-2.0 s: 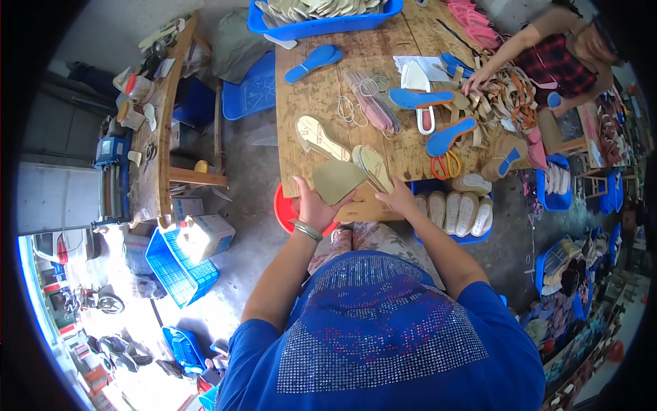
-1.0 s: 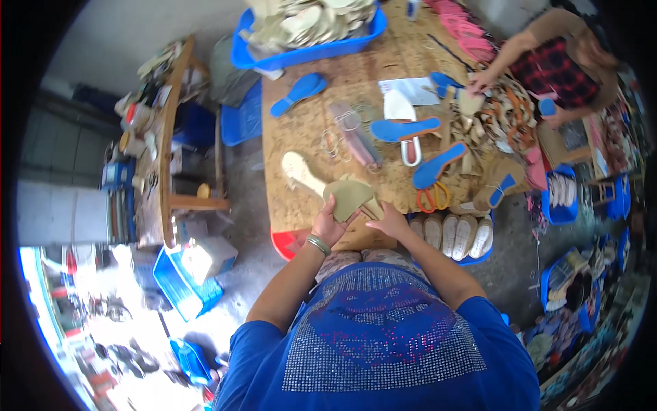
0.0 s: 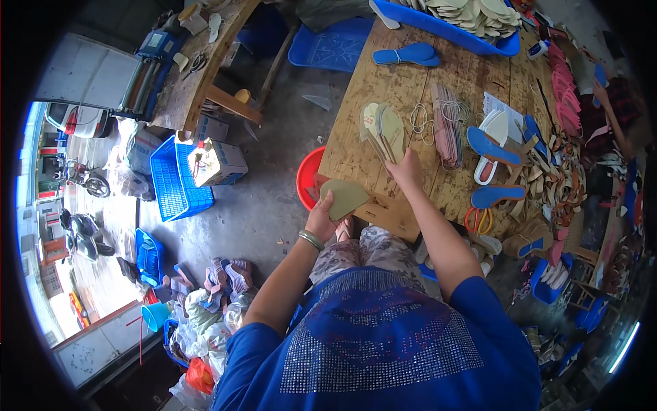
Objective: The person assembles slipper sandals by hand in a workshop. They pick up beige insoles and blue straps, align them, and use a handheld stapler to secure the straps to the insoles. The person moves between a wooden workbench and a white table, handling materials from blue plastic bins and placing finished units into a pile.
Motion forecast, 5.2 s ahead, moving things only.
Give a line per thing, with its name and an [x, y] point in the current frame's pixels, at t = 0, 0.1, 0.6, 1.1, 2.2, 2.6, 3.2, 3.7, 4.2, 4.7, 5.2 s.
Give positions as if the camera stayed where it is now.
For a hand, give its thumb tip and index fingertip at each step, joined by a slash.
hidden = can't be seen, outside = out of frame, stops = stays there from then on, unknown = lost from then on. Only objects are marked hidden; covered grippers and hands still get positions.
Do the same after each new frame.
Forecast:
beige half-round toe pieces: [344, 197] [343, 200] [320, 216] [325, 213] [368, 183] [398, 178] [369, 213] [352, 219] [394, 230] [436, 240] [475, 249]
loose stack of tan and blue insoles: [386, 134] [387, 130] [380, 130] [385, 137] [437, 177] [454, 216] [404, 218] [391, 243] [360, 230] [428, 226] [487, 260]
left hand: [329, 191]/[341, 187] [327, 194]/[339, 190] [305, 212]/[318, 208] [310, 207]/[323, 203] [364, 179]/[365, 175] [392, 173]/[392, 166] [365, 199]/[368, 199] [340, 221]/[351, 217] [350, 226]/[374, 242] [426, 242]/[432, 243] [477, 270]/[480, 268]
right hand: [388, 161]/[403, 151] [388, 155]/[403, 146] [381, 159]/[400, 143] [380, 163]/[393, 152] [419, 202]/[426, 188] [437, 247]/[434, 223] [399, 259]/[377, 222] [379, 280]/[367, 234] [358, 280]/[331, 256] [395, 271]/[446, 261] [467, 284]/[489, 260]

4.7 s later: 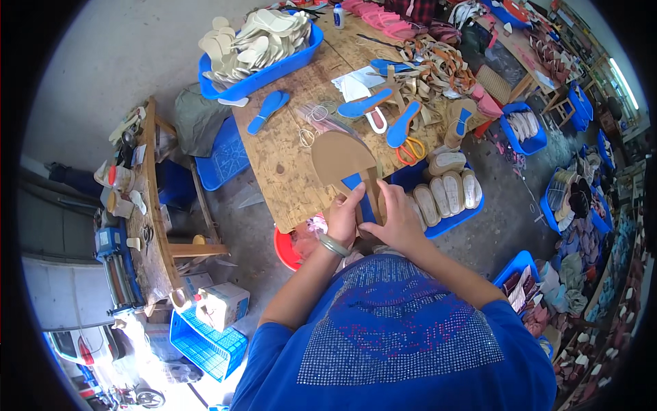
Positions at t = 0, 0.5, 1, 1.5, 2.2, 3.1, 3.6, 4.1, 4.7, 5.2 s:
beige half-round toe pieces: [375, 183] [405, 159] hidden hidden hidden hidden hidden hidden hidden hidden
loose stack of tan and blue insoles: [349, 177] [422, 156] [426, 134] [362, 183] [344, 243] [300, 322] [288, 326] [290, 261] [364, 190] [373, 164]
tied bundle of tan and blue insoles: [460, 122] [460, 122] [460, 122] [452, 123] [457, 121] [294, 188] [292, 202] stops
left hand: [359, 186]/[369, 185] [423, 167]/[427, 166] [431, 144]/[435, 147] [368, 185]/[371, 184] [349, 244]/[352, 241] [304, 322]/[309, 315] [291, 327]/[297, 322] [300, 267]/[304, 263] [372, 204]/[377, 201] [391, 173]/[395, 176]
right hand: [366, 225]/[383, 181] [427, 182]/[426, 154] [439, 162]/[439, 141] [451, 132]/[459, 142] [471, 132]/[453, 132] [312, 203]/[304, 197] [296, 216]/[305, 213] [330, 270]/[321, 246] [375, 232]/[379, 185] [393, 194]/[388, 154]

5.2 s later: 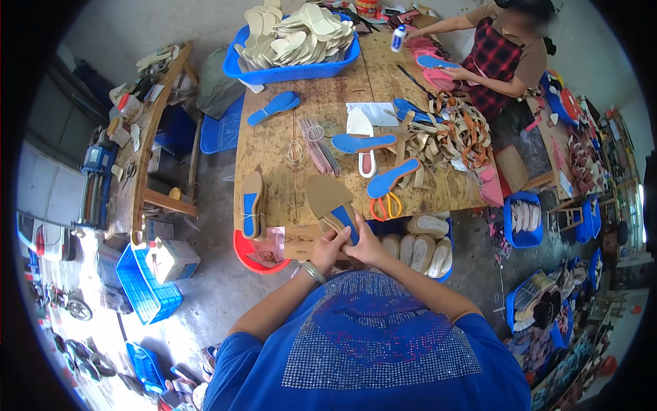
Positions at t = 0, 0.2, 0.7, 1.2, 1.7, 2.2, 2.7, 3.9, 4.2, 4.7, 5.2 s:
beige half-round toe pieces: hidden hidden [311, 223] [310, 221] [292, 226] [280, 221] [295, 217] [416, 267] [448, 277] [424, 240] [532, 238]
loose stack of tan and blue insoles: [335, 211] [352, 205] [400, 210] [391, 223] [361, 231] [346, 232] [348, 227] [456, 293] [495, 330] [524, 334] [565, 314]
left hand: [346, 228]/[352, 231] [347, 225]/[353, 227] [312, 231]/[288, 210] [310, 230]/[292, 214] [290, 236]/[291, 226] [274, 226]/[279, 219] [288, 220]/[293, 212] [415, 268]/[420, 262] [446, 279]/[450, 275] [426, 246]/[423, 246] [532, 239]/[531, 239]
right hand: [340, 248]/[354, 207] [357, 240]/[371, 204] [398, 237]/[405, 210] [389, 253]/[398, 222] [360, 264]/[374, 231] [343, 264]/[356, 234] [341, 261]/[361, 231] [442, 317]/[456, 300] [484, 342]/[495, 333] [520, 340]/[521, 337] [563, 316]/[561, 314]

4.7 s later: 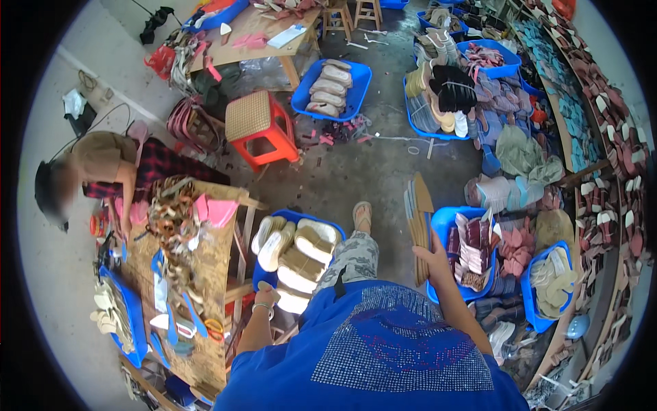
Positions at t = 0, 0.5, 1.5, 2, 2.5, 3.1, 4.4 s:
beige half-round toe pieces: [265, 289] [317, 125] outside outside outside outside outside
loose stack of tan and blue insoles: [419, 224] [451, 93] outside outside outside outside outside
left hand: [270, 289]/[273, 287] [317, 126]/[320, 125] [333, 41]/[330, 45] outside outside outside outside
right hand: [415, 248]/[425, 224] [450, 99]/[447, 101] outside outside outside outside outside

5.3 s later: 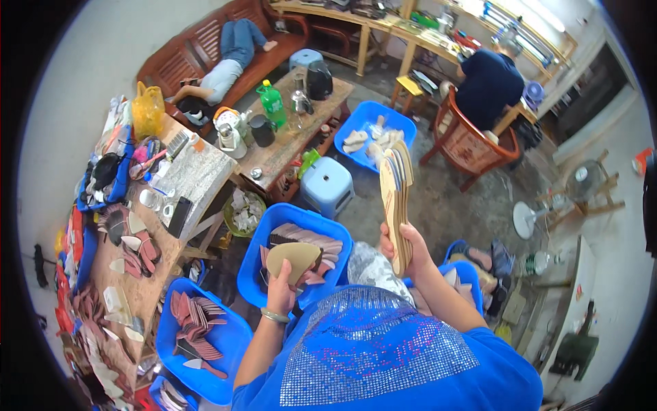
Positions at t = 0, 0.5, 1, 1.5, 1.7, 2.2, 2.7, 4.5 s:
beige half-round toe pieces: [293, 260] [409, 167] [448, 125] [506, 140] [526, 159] [549, 159] [546, 139] [524, 107]
loose stack of tan and blue insoles: [396, 206] [469, 153] [502, 135] [538, 168] [554, 184] [565, 178] [563, 147] [536, 114]
left hand: [285, 260]/[295, 255] [406, 162]/[406, 163] [449, 124]/[449, 129] [506, 133]/[504, 143] [528, 152]/[526, 162] [550, 153]/[548, 160] [545, 134]/[545, 139] [528, 108]/[525, 108]
right hand: [402, 227]/[387, 221] [474, 167]/[466, 161] [502, 142]/[498, 139] [534, 169]/[529, 170] [551, 183]/[547, 185] [564, 181]/[564, 183] [565, 150]/[563, 151] [541, 116]/[537, 116]

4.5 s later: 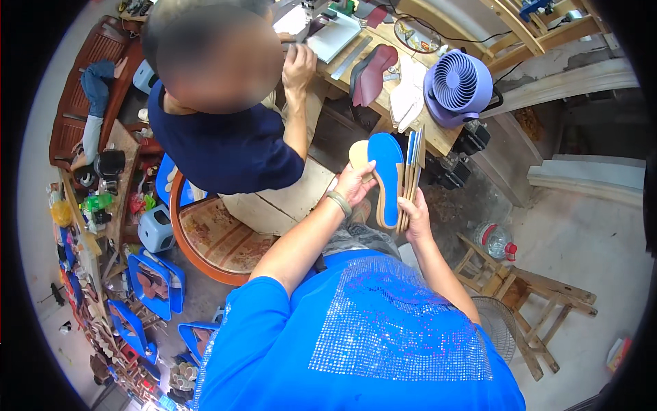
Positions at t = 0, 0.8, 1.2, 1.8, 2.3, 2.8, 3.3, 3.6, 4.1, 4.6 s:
beige half-round toe pieces: [359, 155] [373, 147] [375, 146] [376, 153] [367, 153] [363, 154] [389, 184] [407, 217] [431, 309] [433, 367]
loose stack of tan and blue insoles: [398, 180] [395, 173] [389, 178] [422, 181] [411, 181] [404, 186] [429, 219] [427, 249] [417, 310] [427, 369]
left hand: [373, 162]/[373, 152] [361, 153]/[375, 150] [369, 154]/[381, 155] [366, 147]/[374, 143] [365, 143]/[383, 138] [373, 157]/[381, 147] [397, 187]/[403, 184] [416, 224]/[421, 218] [409, 302]/[418, 298] [414, 371]/[417, 366]
right hand: [401, 198]/[404, 183] [389, 207]/[403, 182] [380, 212]/[393, 191] [418, 215]/[425, 186] [411, 217]/[429, 194] [403, 219]/[421, 197] [414, 245]/[436, 232] [411, 270]/[434, 262] [398, 349]/[418, 322] [394, 385]/[418, 383]

